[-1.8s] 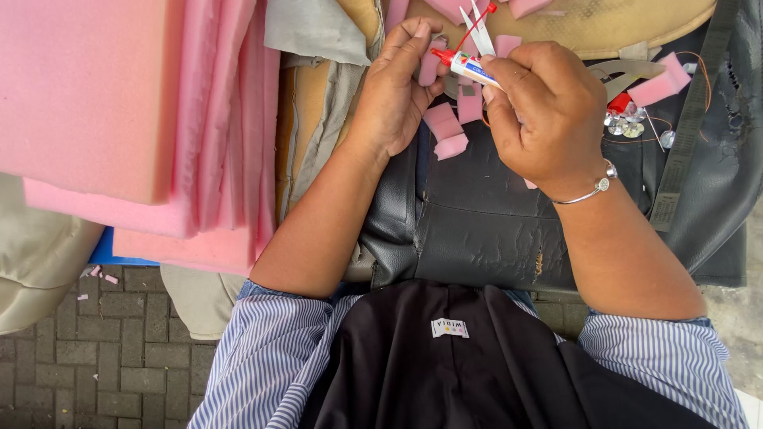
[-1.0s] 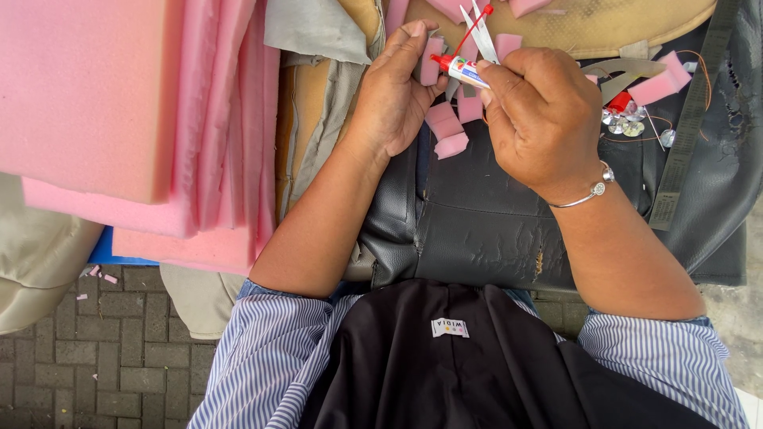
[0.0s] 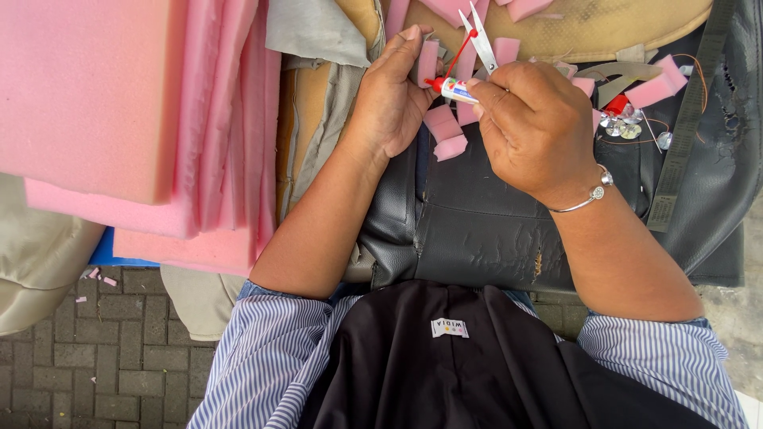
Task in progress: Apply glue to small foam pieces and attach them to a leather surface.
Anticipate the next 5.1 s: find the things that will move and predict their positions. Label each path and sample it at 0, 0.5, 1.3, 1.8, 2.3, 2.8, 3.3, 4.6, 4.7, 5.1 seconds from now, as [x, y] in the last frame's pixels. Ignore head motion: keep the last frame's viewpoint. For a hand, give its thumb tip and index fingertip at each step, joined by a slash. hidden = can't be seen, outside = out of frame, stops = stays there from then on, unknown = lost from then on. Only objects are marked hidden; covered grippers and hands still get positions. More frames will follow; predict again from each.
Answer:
white glue tube with red nozzle: [461, 92] [473, 74] [458, 78] [456, 94] [467, 74] [470, 73] [501, 40] [564, 23] stops
right hand: [480, 89]/[471, 83] [481, 87]/[486, 59] [482, 92]/[480, 68] [483, 102]/[476, 82] [491, 86]/[489, 65] [493, 86]/[490, 60] [530, 53]/[524, 26] [526, 39]/[523, 36] [494, 71]/[497, 57] [477, 94]/[451, 76]

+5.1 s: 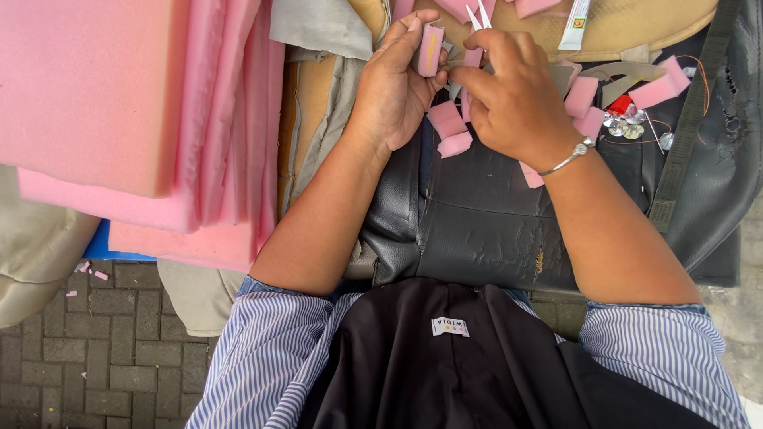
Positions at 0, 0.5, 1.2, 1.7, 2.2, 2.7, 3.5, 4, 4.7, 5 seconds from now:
small pink foam block: [430, 50] [432, 53] [459, 68] [470, 76] [469, 82] [473, 88] [471, 94] [485, 98] [479, 62] [469, 61]
narrow grey leather strip: [451, 67] [482, 74] [457, 81] [464, 76] [464, 79] [471, 88] [468, 93] [479, 96] [490, 55] [468, 60]
left hand: [417, 20]/[435, 14] [424, 23]/[433, 16] [448, 36]/[481, 27] [464, 98]/[490, 40] [468, 95]/[500, 45] [463, 93]/[496, 51] [463, 95]/[494, 49] [476, 91]/[501, 68] [483, 71]/[492, 26] [474, 71]/[477, 38]
right hand: [481, 91]/[456, 73] [493, 70]/[488, 64] [507, 84]/[501, 96] [499, 78]/[501, 89] [483, 80]/[510, 92] [480, 83]/[497, 44] [482, 72]/[483, 70] [494, 70]/[488, 67] [500, 61]/[506, 51] [483, 69]/[493, 62]

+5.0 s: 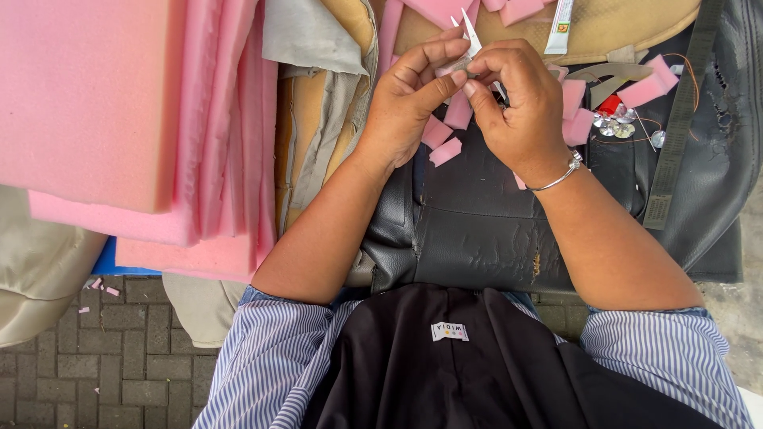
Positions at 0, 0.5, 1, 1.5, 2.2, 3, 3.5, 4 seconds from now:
black and orange scissors: [475, 45] [475, 45] [483, 64] [448, 54] [438, 69] [464, 52] [468, 89] [468, 89]
small pink foam block: [454, 68] [448, 66] [414, 42] [406, 40] [427, 53] [428, 59] [433, 65] [454, 103]
narrow grey leather strip: [453, 67] [448, 62] [414, 39] [406, 38] [427, 49] [428, 57] [428, 65] [450, 101]
left hand: [460, 77]/[462, 45] [450, 68]/[456, 43] [416, 50]/[411, 20] [403, 44]/[398, 13] [422, 54]/[419, 21] [426, 55]/[426, 27] [415, 37]/[435, 46] [453, 55]/[474, 51]
right hand: [468, 75]/[476, 68] [506, 84]/[513, 73] [492, 113]/[509, 80] [485, 101]/[485, 63] [476, 100]/[469, 74] [486, 83]/[492, 59] [493, 90]/[497, 86] [464, 104]/[467, 58]

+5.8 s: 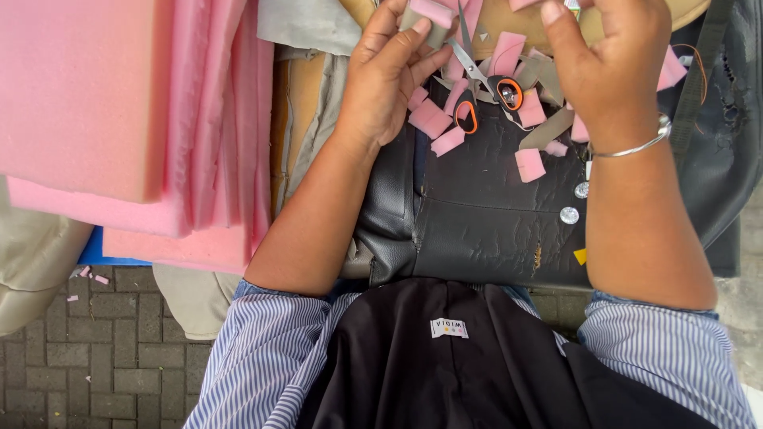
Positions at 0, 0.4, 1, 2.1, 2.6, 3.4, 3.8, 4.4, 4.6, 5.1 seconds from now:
black and orange scissors: [473, 73] [473, 73] [473, 73] [473, 73] [477, 65] [410, 31] [386, 30] [369, 41] [375, 38] [405, 50]
small pink foam block: [430, 17] [430, 21] hidden [438, 88] stops
grey leather scrap: hidden hidden [502, 44] [433, 10] [437, 14] outside [437, 8] stops
thin orange thread: [702, 72] [702, 72] [702, 72] [706, 3] [694, 24] stops
left hand: [424, 27]/outside [420, 20]/[415, 3] [483, 79]/[483, 51] [428, 27]/[424, 38] [431, 31]/[408, 9] [413, 18]/outside [431, 29]/[425, 9] [436, 30]/[432, 7] stops

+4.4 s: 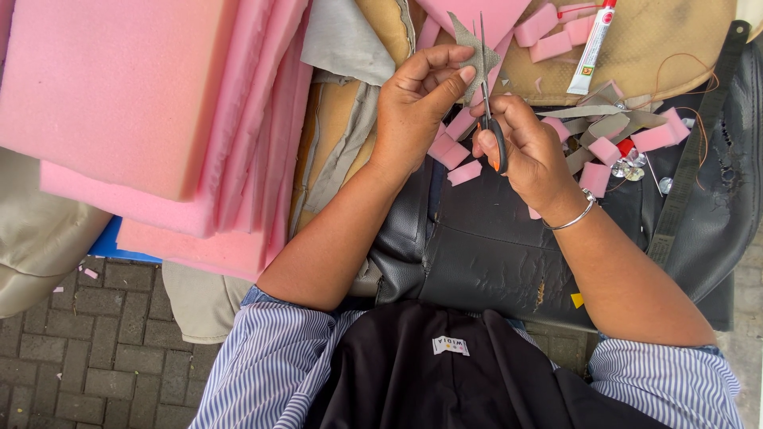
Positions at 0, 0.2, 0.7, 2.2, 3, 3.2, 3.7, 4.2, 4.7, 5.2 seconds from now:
black and orange scissors: [486, 97] [490, 95] [489, 98] [495, 95] [519, 88] [512, 90] [480, 111] [493, 98] [493, 97] [557, 73]
grey leather scrap: [475, 57] [473, 58] [473, 57] [474, 78] [462, 73] [458, 65] [453, 55] [466, 70] [465, 70] [471, 64]
left hand: [469, 74]/[468, 53] [469, 74]/[467, 53] [470, 76]/[470, 53] [466, 79]/[455, 48] [457, 72]/[473, 54] [455, 64]/[453, 58] [450, 61]/[432, 64] [467, 76]/[441, 77] [468, 78]/[442, 78] [465, 69]/[461, 65]
right hand: [483, 132]/[476, 116] [486, 130]/[477, 117] [480, 132]/[478, 124] [492, 135]/[491, 126] [505, 117]/[499, 109] [499, 120]/[492, 110] [470, 145]/[468, 132] [481, 131]/[477, 129] [479, 133]/[480, 129] [558, 108]/[568, 83]

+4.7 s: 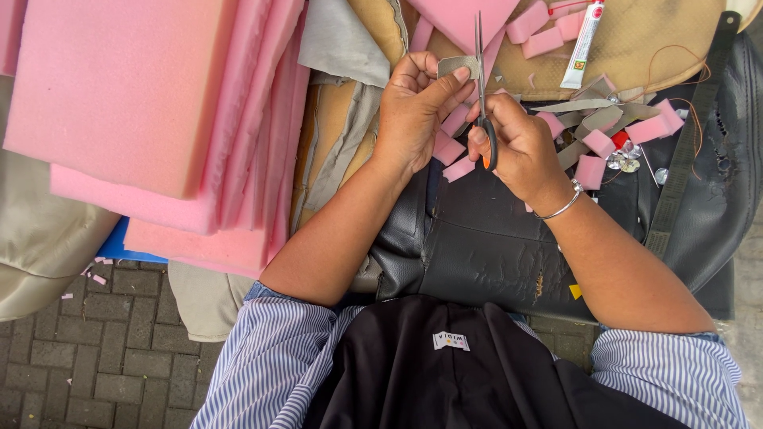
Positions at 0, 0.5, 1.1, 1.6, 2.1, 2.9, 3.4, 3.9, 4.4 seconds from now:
white glue tube with red nozzle: [583, 45] [583, 45] [583, 45] [583, 45] [583, 45] [582, 51] [604, 28] [512, 83] [509, 81]
black and orange scissors: [482, 89] [548, 67] [517, 106] stops
small pink foam block: [455, 119] [455, 119] [455, 119] [461, 117] [466, 89] [464, 75] [475, 69] [470, 60] [470, 61]
narrow grey leather strip: hidden hidden [470, 128] [468, 108] [466, 89] [463, 64] [474, 57] [469, 48] [468, 48]
grey leather scrap: [458, 67] [463, 60] [473, 75] [517, 83] [525, 86] [501, 106] stops
left hand: [460, 74]/[435, 75] [456, 64]/[452, 61] [466, 77]/[459, 72] [491, 119]/[484, 84] [466, 77]/[473, 56] [450, 66]/[457, 58] [455, 69]/[466, 54] [450, 57]/[459, 45] [450, 60]/[456, 51]
right hand: [472, 127]/[473, 123] [551, 102]/[561, 77] [532, 122]/[526, 96] [515, 91]/[529, 70] [527, 85]/[540, 77] [577, 55]/[604, 44] [607, 45]/[607, 19] [532, 91]/[529, 71] [535, 86]/[527, 72]

